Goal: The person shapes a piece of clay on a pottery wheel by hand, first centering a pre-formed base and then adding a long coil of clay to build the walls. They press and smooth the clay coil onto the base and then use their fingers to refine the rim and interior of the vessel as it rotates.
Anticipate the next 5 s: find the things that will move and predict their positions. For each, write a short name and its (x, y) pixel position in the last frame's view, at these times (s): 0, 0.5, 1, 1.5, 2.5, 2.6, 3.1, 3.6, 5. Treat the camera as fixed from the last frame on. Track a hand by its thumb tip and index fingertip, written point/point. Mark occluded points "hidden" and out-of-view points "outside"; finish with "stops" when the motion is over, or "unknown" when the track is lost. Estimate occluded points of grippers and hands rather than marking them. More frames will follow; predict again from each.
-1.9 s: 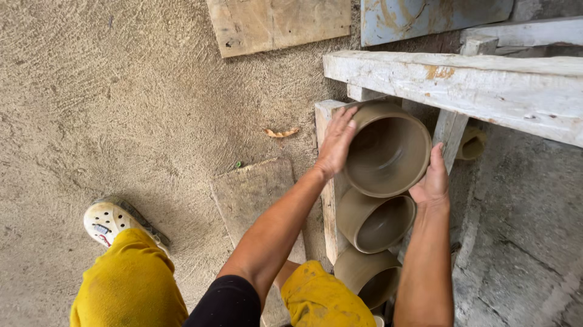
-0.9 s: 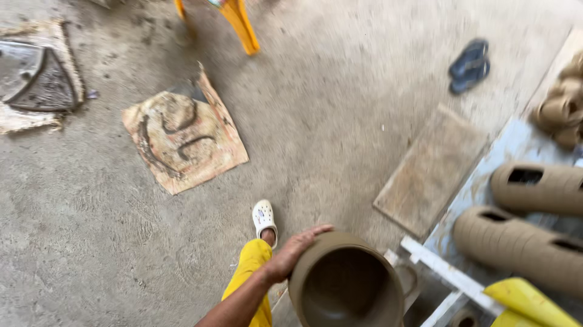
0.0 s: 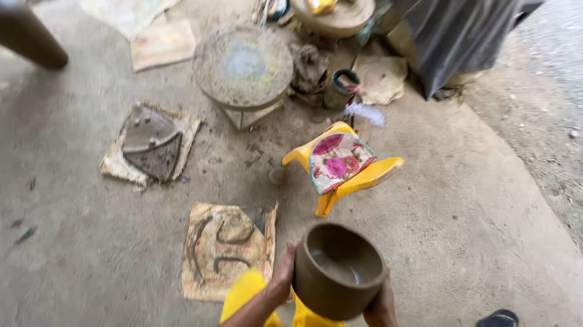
round clay pot base: (339, 271) (309, 176) (268, 71) (257, 73) (257, 73) (257, 73) (257, 73) (257, 73) (248, 72)
yellow plastic chair with floral cushion: (342, 168) (342, 168) (342, 168) (342, 168) (319, 160) (329, 161) (335, 165) (324, 161) (302, 149)
left hand: (290, 241)/(308, 241) (262, 156)/(278, 159) (231, 54)/(245, 63) (230, 55)/(233, 62) (318, 165)/(312, 162) (329, 171)/(319, 164) (330, 167)/(323, 183) (324, 160)/(313, 165) (226, 90)/(223, 85)
right hand: (389, 267)/(367, 258) (351, 171)/(332, 172) (298, 66)/(285, 66) (297, 73)/(297, 75) (338, 120)/(342, 117) (334, 119)/(339, 118) (335, 134)/(339, 134) (334, 129)/(337, 130) (274, 62)/(261, 66)

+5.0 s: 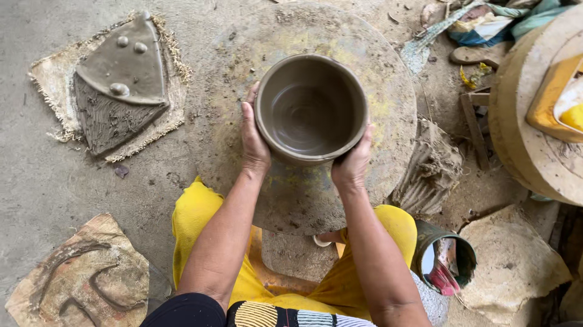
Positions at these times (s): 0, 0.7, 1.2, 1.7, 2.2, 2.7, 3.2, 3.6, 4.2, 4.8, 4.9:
round clay pot base: (312, 109) (322, 115) (322, 115) (317, 117) (315, 112) (314, 113) (303, 107) (314, 104) stops
lump of kneaded clay: hidden hidden hidden hidden hidden hidden hidden hidden hidden (421, 177) (408, 184)
left hand: (241, 105)/(256, 85) (210, 127)/(165, 120) (229, 142)/(186, 134) (249, 99)/(246, 69) (260, 101)/(262, 74) (268, 104)/(259, 74) (284, 54)/(275, 64) (310, 61)/(290, 23) (399, 181)/(403, 160) (376, 192)/(380, 170) (378, 200)/(383, 177)
right hand: (373, 128)/(351, 110) (467, 143)/(458, 119) (508, 160)/(477, 139) (389, 95)/(376, 72) (370, 94)/(364, 73) (365, 96)/(362, 74) (428, 117)/(435, 91) (441, 205)/(460, 199) (406, 161)/(443, 143) (397, 180)/(404, 182) (392, 186)/(394, 188)

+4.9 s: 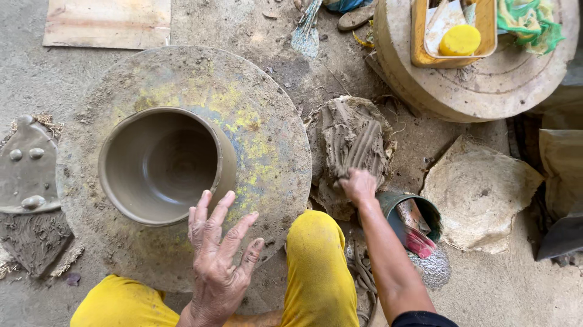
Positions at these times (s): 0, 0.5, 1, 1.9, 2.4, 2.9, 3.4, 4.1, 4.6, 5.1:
lump of kneaded clay: (353, 173) (338, 167) (257, 239) (231, 302) (207, 282) outside (200, 316) outside outside outside
left hand: (262, 242)/(255, 218) (326, 200)/(311, 146) (210, 245)/(253, 206) (182, 314)/(233, 257) (167, 292)/(190, 251) outside/(177, 254) (173, 303)/(190, 274) outside outside/(180, 312) outside/(167, 301)
right hand: (339, 182)/(343, 182) (367, 210)/(365, 173) (334, 154)/(363, 113) (336, 209)/(335, 205) (321, 249)/(323, 220) outside/(252, 254) outside/(204, 299) outside/(213, 275) outside/(193, 324) outside/(204, 314)

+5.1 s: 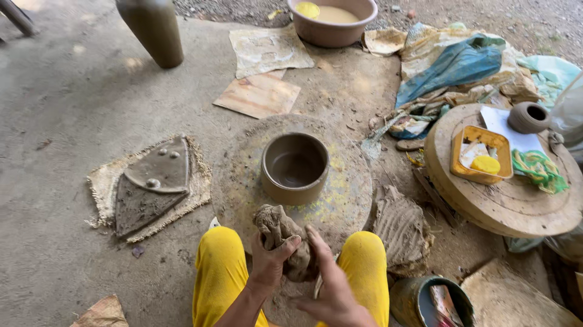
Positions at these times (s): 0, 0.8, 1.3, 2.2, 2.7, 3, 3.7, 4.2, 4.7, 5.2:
lump of kneaded clay: (284, 241) (292, 232) (302, 225) (313, 239) (346, 241) (353, 246) (351, 239) (353, 230) (341, 231) (348, 217)
left hand: (298, 241)/(293, 228) (309, 242)/(304, 231) (327, 256)/(307, 227) (328, 270)/(319, 243) (346, 292)/(329, 229) (353, 296)/(350, 252) (339, 291)/(348, 254) (349, 280)/(309, 214) (347, 287)/(337, 193) (357, 273)/(329, 210)
right hand: (292, 301)/(322, 231) (311, 299)/(329, 217) (295, 267)/(329, 229) (357, 258)/(352, 191) (355, 212)/(350, 197) (403, 256)/(360, 171) (346, 224)/(349, 186) (362, 222)/(377, 167) (350, 220)/(346, 177) (366, 205)/(360, 152)

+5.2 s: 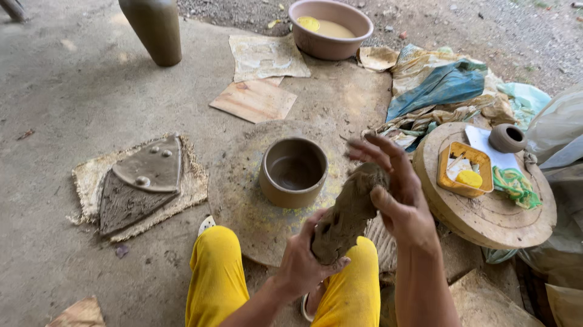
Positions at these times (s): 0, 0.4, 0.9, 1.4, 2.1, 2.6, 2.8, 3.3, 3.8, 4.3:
lump of kneaded clay: (347, 216) (340, 240) (349, 234) (356, 225) (266, 178) (259, 171) (257, 173) (245, 197) (298, 188) (279, 214)
left hand: (351, 272)/(325, 211) (340, 304)/(327, 192) (347, 308)/(340, 225) (334, 280)/(331, 210) (265, 187)/(286, 163) (267, 190)/(277, 167) (265, 187)/(275, 164) (237, 217)/(260, 188) (297, 222)/(301, 209) (292, 226)/(266, 181)
right hand: (370, 203)/(365, 154) (341, 242)/(334, 218) (362, 213)/(360, 191) (369, 206)/(361, 180) (357, 240)/(380, 213) (355, 233)/(364, 214) (362, 236)/(360, 233) (381, 266)/(379, 258) (327, 212)/(327, 192) (331, 238)/(328, 214)

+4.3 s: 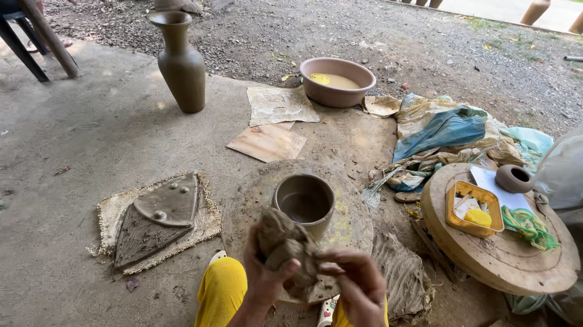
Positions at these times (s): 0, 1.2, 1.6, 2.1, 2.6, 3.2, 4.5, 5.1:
lump of kneaded clay: (288, 253) (327, 230) (317, 245) (314, 227) (323, 220) (351, 247) (361, 272) (391, 261)
left hand: (300, 265)/(276, 220) (336, 254)/(318, 195) (335, 259)/(328, 223) (336, 243)/(326, 220) (351, 262)/(318, 212) (356, 283)/(336, 251) (347, 316)/(368, 210) outside/(350, 237)
right hand: (338, 279)/(335, 254) (315, 269)/(333, 254) (319, 302)/(318, 256) (298, 287)/(322, 249) (308, 266)/(312, 250) (330, 251)/(364, 199) (370, 280)/(363, 236) (403, 252)/(414, 210)

